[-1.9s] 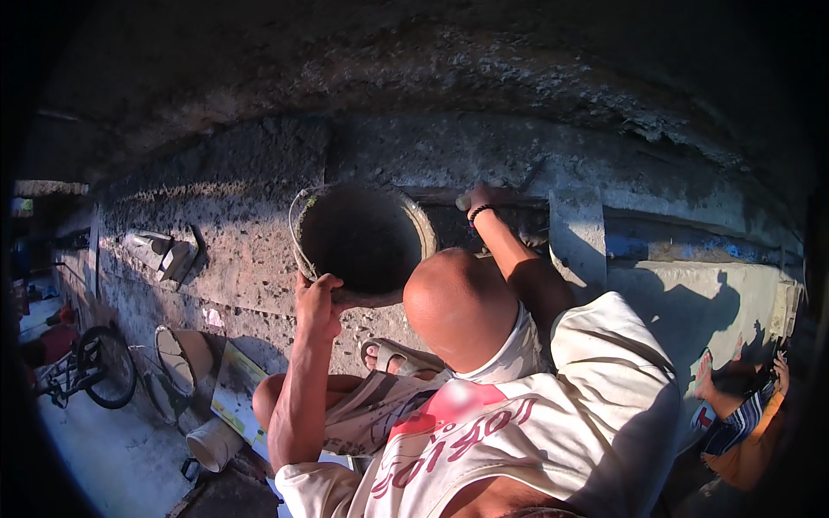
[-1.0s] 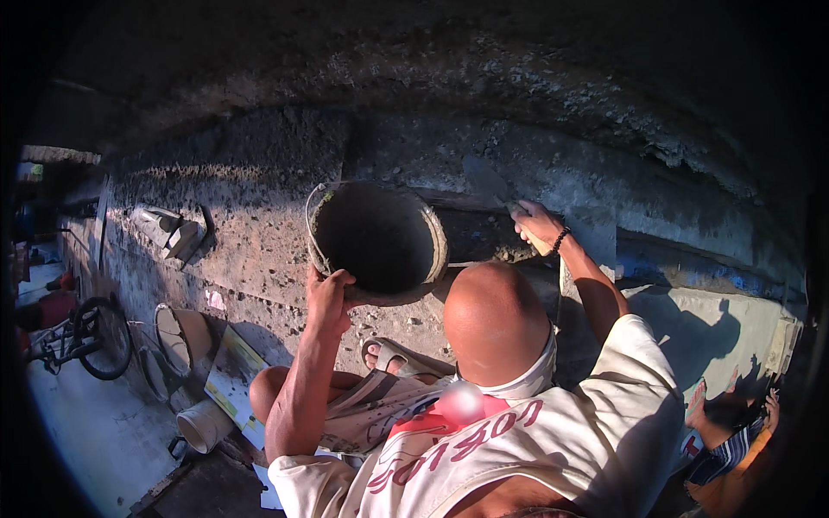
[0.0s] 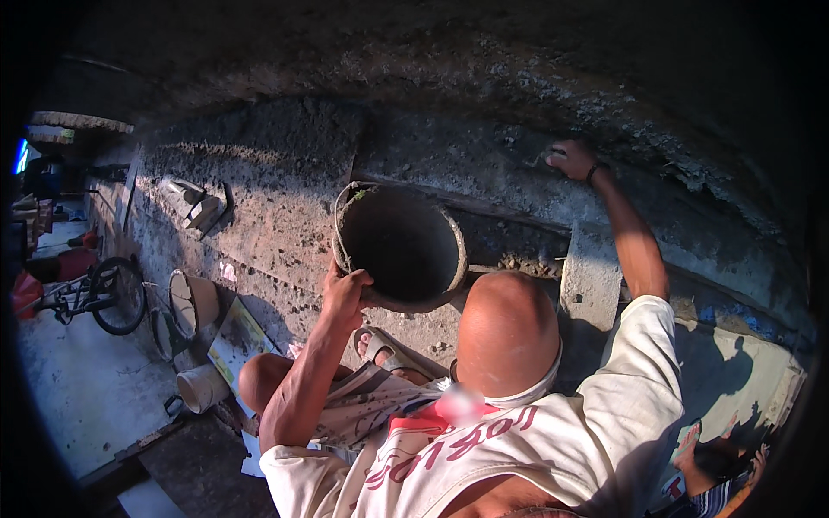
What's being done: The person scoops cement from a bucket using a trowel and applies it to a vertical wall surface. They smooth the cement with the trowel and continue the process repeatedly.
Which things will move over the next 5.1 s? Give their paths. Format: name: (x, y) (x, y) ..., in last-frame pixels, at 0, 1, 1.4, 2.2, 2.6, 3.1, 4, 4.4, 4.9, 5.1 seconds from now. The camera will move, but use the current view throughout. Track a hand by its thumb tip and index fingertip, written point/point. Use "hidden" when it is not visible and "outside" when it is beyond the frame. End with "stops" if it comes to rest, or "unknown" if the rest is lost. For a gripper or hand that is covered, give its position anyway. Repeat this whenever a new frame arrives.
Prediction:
cement-crusted black bucket: (399, 247) (407, 236) (411, 222) (346, 258) (354, 258) (374, 254) (382, 257) (389, 257) (399, 251) (405, 244)
pointed trowel with wooden handle: (541, 155) (532, 158) (496, 166) (482, 170) (448, 174) (465, 160) (525, 185) (522, 179) (524, 155) (494, 199)
left hand: (365, 281)/(357, 253) (378, 259)/(370, 230) (387, 243)/(376, 219) (328, 288)/(314, 272) (332, 292)/(320, 275) (343, 289)/(336, 265) (349, 289)/(344, 263) (356, 288)/(352, 262) (367, 279)/(359, 251) (374, 269)/(366, 241)
right hand: (545, 157)/(546, 147) (536, 172)/(543, 157) (510, 190)/(506, 168) (491, 176)/(492, 176) (466, 172)/(466, 179) (471, 169)/(478, 167) (543, 200)/(545, 184) (536, 195)/(538, 180) (538, 183)/(542, 163) (515, 216)/(506, 195)

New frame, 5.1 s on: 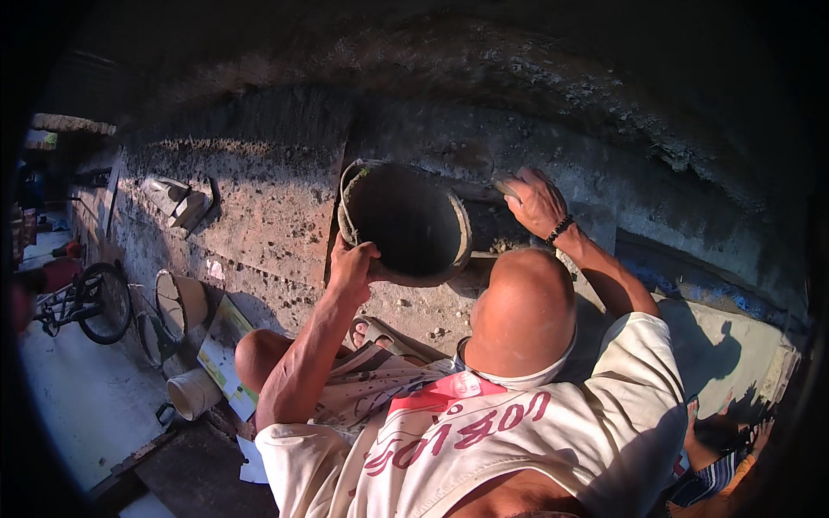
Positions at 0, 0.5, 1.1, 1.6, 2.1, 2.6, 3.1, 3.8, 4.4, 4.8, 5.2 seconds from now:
cement-crusted black bucket: (405, 224) (405, 218) (398, 227) (399, 232) (400, 233) (403, 232) (401, 234) (410, 224) (312, 244) (255, 317) (286, 359)
pointed trowel with wooden handle: (494, 179) (502, 180) (493, 150) (524, 181) (534, 172) (534, 172) (534, 154) (536, 135) (504, 203) (416, 232) (390, 215)
left hand: (375, 250)/(365, 223) (377, 246)/(365, 219) (371, 246)/(356, 224) (365, 261)/(357, 236) (365, 264)/(355, 233) (367, 264)/(361, 238) (367, 265)/(358, 236) (378, 250)/(369, 223) (261, 286)/(252, 247) (246, 372)/(228, 351) (286, 405)/(273, 396)
right hand: (514, 195)/(505, 174) (518, 180)/(518, 184) (508, 161)/(506, 156) (539, 197)/(542, 179) (552, 193)/(553, 177) (553, 188)/(553, 173) (557, 171)/(557, 156) (558, 165)/(555, 144) (528, 210)/(525, 195) (428, 229)/(434, 231) (391, 220)/(400, 223)

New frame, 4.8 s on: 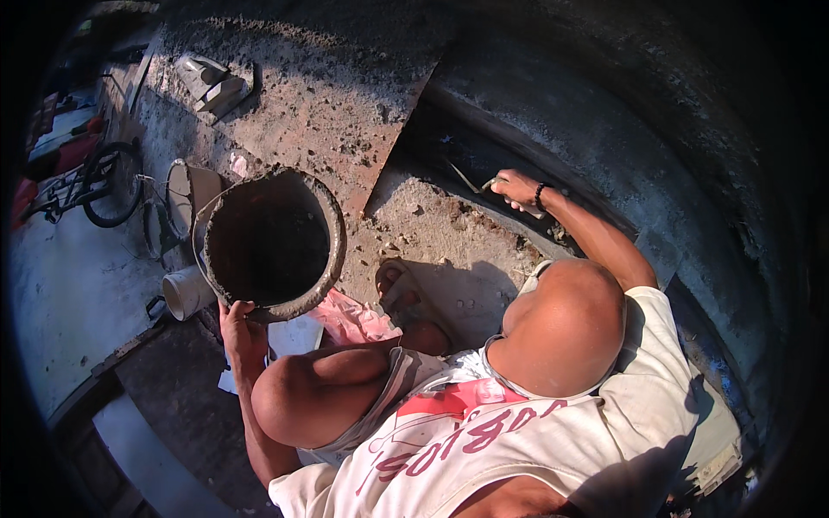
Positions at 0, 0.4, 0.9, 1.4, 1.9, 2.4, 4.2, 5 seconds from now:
cement-crusted black bucket: (272, 245) (296, 287) (298, 292) (297, 300) (295, 293) (293, 291) (304, 266) (368, 238)
pointed trowel with wooden handle: (477, 186) (450, 154) (443, 159) (467, 171) (457, 155) (439, 172) (488, 165) (485, 152)
left hand: (251, 309)/(234, 280) (286, 339)/(274, 325) (285, 342)/(279, 330) (282, 345)/(277, 334) (279, 342)/(273, 330) (276, 340)/(268, 327) (278, 319)/(263, 295) (329, 280)/(320, 251)
right hand: (492, 189)/(497, 192) (450, 160)/(458, 167) (448, 160)/(459, 167) (458, 170)/(463, 166) (447, 147)/(448, 141) (428, 153)/(433, 154) (486, 177)/(495, 174) (499, 171)/(505, 156)

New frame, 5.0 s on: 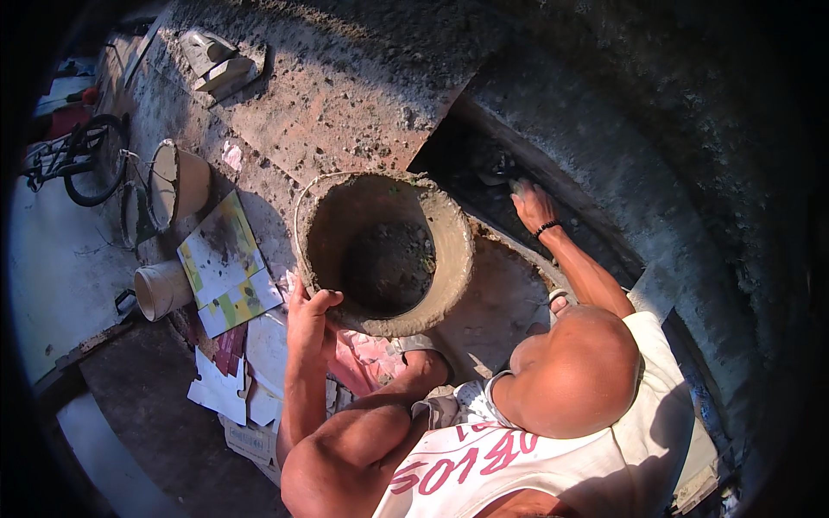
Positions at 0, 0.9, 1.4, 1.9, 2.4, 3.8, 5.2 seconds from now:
cement-crusted black bucket: (385, 254) (379, 265) (302, 273) (295, 284) (298, 284) (298, 279) (409, 266)
pointed trowel with wooden handle: (503, 175) (482, 156) (464, 183) (468, 176) (518, 211) (523, 219) (513, 216)
left hand: (335, 297)/(326, 263) (328, 308)/(316, 272) (275, 331)/(257, 303) (270, 340)/(258, 316) (272, 338)/(256, 315) (272, 337)/(257, 311) (355, 316)/(344, 268)
right hand: (515, 197)/(521, 182) (522, 210)/(517, 181) (460, 181)/(464, 188) (472, 179)/(476, 187) (529, 215)/(528, 222) (526, 219)/(534, 225) (528, 232)/(535, 223)

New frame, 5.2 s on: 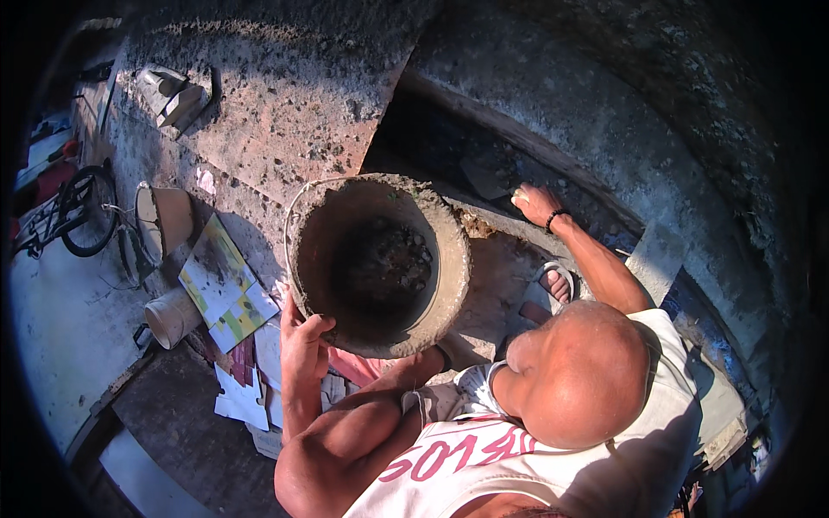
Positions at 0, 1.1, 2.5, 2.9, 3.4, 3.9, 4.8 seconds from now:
pointed trowel with wooden handle: (497, 185) (491, 143) (529, 197) (524, 208) (512, 202) (519, 214) (530, 187)
left hand: (330, 324)/(315, 277) (334, 307)/(317, 264) (326, 327)/(310, 284) stops
right hand: (516, 200)/(523, 188) (544, 193)/(540, 167) (542, 202)/(543, 205) (540, 202)/(544, 206) (524, 195)/(535, 202) (538, 216)/(539, 210) (547, 203)/(551, 185)

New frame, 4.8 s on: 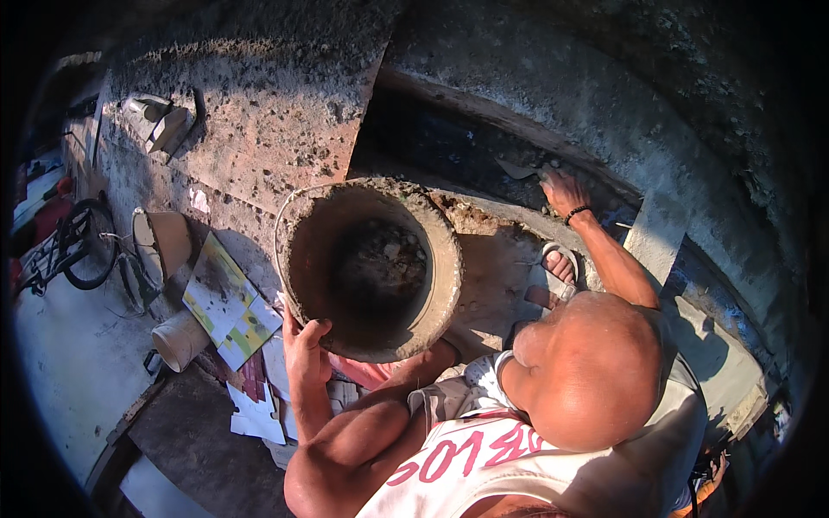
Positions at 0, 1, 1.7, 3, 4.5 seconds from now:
pointed trowel with wooden handle: (526, 171) (405, 248) (401, 297) (565, 207) (540, 208)
right hand: (544, 185)/(547, 167) (477, 247)/(449, 246) (448, 280)/(446, 292) (566, 205)/(565, 201) (555, 212)/(554, 201)

